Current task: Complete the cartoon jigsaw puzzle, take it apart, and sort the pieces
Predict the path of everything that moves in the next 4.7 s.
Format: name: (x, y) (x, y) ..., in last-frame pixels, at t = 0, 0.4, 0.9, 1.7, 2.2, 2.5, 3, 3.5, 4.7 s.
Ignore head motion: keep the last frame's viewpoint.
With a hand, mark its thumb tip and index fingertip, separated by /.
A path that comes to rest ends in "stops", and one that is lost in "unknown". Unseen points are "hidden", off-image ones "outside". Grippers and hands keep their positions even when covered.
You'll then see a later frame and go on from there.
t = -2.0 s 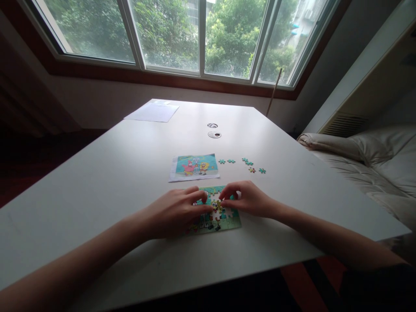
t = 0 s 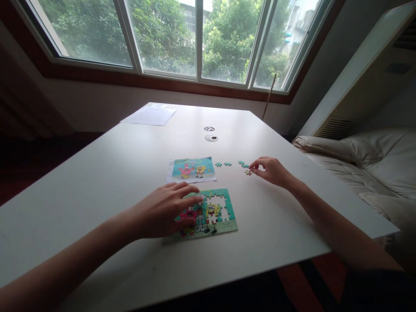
yellow and brown jigsaw piece: (248, 172) (247, 173) (247, 177) (214, 198) (213, 198) (213, 196) (216, 211) (213, 218) (213, 219)
left hand: (194, 219)/(203, 203) (194, 223)/(204, 200) (194, 222)/(205, 200) (210, 203)/(209, 205) (209, 198)/(208, 203) (208, 197)/(208, 202) (198, 211)/(200, 214) (200, 223)/(211, 224) (198, 216)/(207, 213)
right hand: (253, 171)/(250, 171) (251, 176)/(246, 175) (252, 181)/(245, 179) (220, 203)/(222, 197) (221, 200)/(221, 199) (224, 199)/(222, 198) (223, 210)/(223, 210) (221, 217)/(221, 217) (240, 188)/(237, 190)

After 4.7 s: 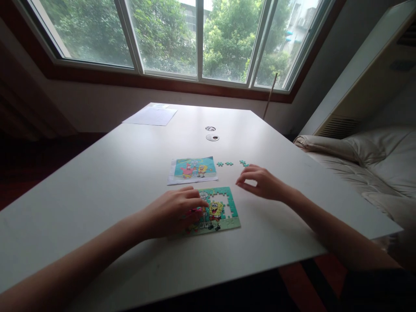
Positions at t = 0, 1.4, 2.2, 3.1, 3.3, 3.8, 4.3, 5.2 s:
teal jigsaw piece: hidden (224, 188) (215, 192) (225, 211) stops
left hand: (200, 213)/(209, 210) (211, 199)/(211, 201) (211, 194)/(211, 198) (210, 215)/(216, 216) (212, 218)/(220, 219) (213, 219)/(221, 218) (212, 218)/(218, 217) (209, 219)/(218, 217)
right hand: (241, 186)/(239, 188) (230, 192)/(229, 187) (225, 194)/(222, 192) (236, 210)/(235, 210) (237, 212)/(236, 213) (235, 212)/(234, 213) (234, 212)/(235, 214) (233, 210)/(228, 210)

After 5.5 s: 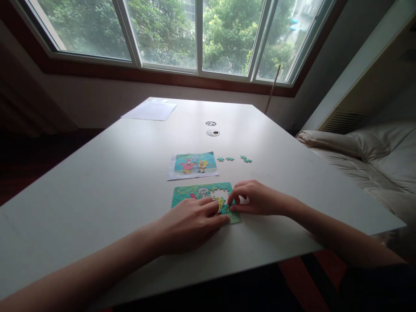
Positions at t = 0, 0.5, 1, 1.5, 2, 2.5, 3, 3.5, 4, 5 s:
teal jigsaw piece: (226, 207) (225, 206) (227, 207) (225, 207) (225, 207) (228, 209) (225, 206) (228, 203) (236, 200) (242, 189)
right hand: (235, 209)/(230, 209) (234, 208)/(231, 207) (237, 209)/(228, 207) (235, 207)/(226, 209) (235, 205)/(226, 207) (237, 210)/(229, 212) (234, 207)/(228, 207) (234, 205)/(229, 205) (240, 202)/(238, 204) (239, 215)/(233, 218)

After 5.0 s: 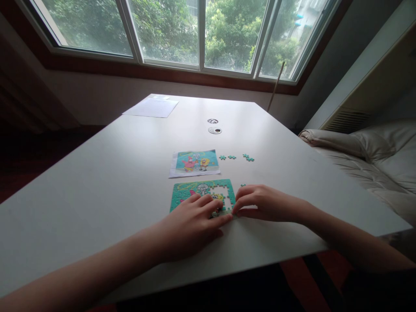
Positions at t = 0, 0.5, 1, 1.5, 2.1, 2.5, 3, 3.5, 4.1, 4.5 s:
teal jigsaw piece: (243, 185) (243, 185) (243, 185) (245, 192) (239, 178) (237, 174) (236, 174) (236, 172) (233, 171) (233, 172)
cartoon reference picture sheet: (196, 163) (196, 163) (191, 167) (188, 168) stops
left hand: (219, 230)/(233, 218) (206, 200)/(214, 187) (195, 186)/(197, 179) (197, 184)/(202, 171) unknown
right hand: (241, 215)/(235, 218) (245, 200)/(236, 200) (254, 194)/(243, 187) (252, 195)/(241, 191) (243, 177)/(239, 174) (242, 173)/(239, 170) (242, 173)/(240, 173) stops

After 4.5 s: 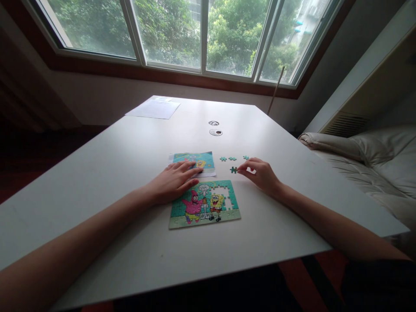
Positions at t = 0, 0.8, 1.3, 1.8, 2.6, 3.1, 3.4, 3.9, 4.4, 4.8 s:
teal jigsaw piece: (233, 170) (228, 203) stops
teal jigsaw piece: (250, 159) (250, 159) (250, 159) (250, 159) (250, 159) (250, 159) (252, 161) (254, 163) (236, 176) (226, 190)
left hand: (197, 181)/(203, 170) (202, 196)/(209, 188) (215, 223)/(227, 207) (216, 223)/(226, 206) (214, 223)/(226, 208) (214, 225)/(225, 205) (211, 220)/(223, 203) (211, 218)/(221, 202) (223, 246)/(234, 221) (223, 247)/(234, 221)
right hand: (240, 171)/(239, 172) (237, 204)/(236, 204) (235, 203)/(234, 203) (231, 201)/(232, 199) (232, 203)/(228, 202) (254, 163)/(249, 158) (255, 165)/(249, 161) (256, 166)/(254, 165) (236, 173)/(234, 173) (228, 188)/(226, 187)

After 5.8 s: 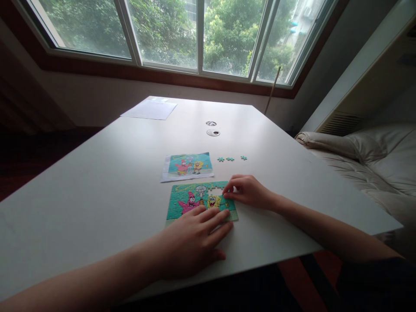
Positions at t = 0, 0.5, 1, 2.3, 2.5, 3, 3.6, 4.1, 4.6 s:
teal jigsaw piece: (244, 158) (244, 158) (244, 158) (235, 167) (228, 177) (219, 194) (218, 188) (225, 179) (223, 186)
left hand: (224, 256)/(234, 227) (225, 255)/(235, 227) (215, 230)/(227, 210) (205, 196)/(206, 186) (208, 187)/(210, 189) (213, 194)/(212, 198) (212, 188)/(213, 192) (210, 185)/(210, 189) (205, 186)/(204, 188)
right hand: (227, 196)/(226, 195) (228, 201)/(231, 202) (235, 190)/(233, 191) (239, 169)/(235, 161) (233, 180)/(232, 173) (224, 197)/(226, 190) (227, 189)/(225, 187) (234, 181)/(231, 181) (230, 186)/(229, 185)

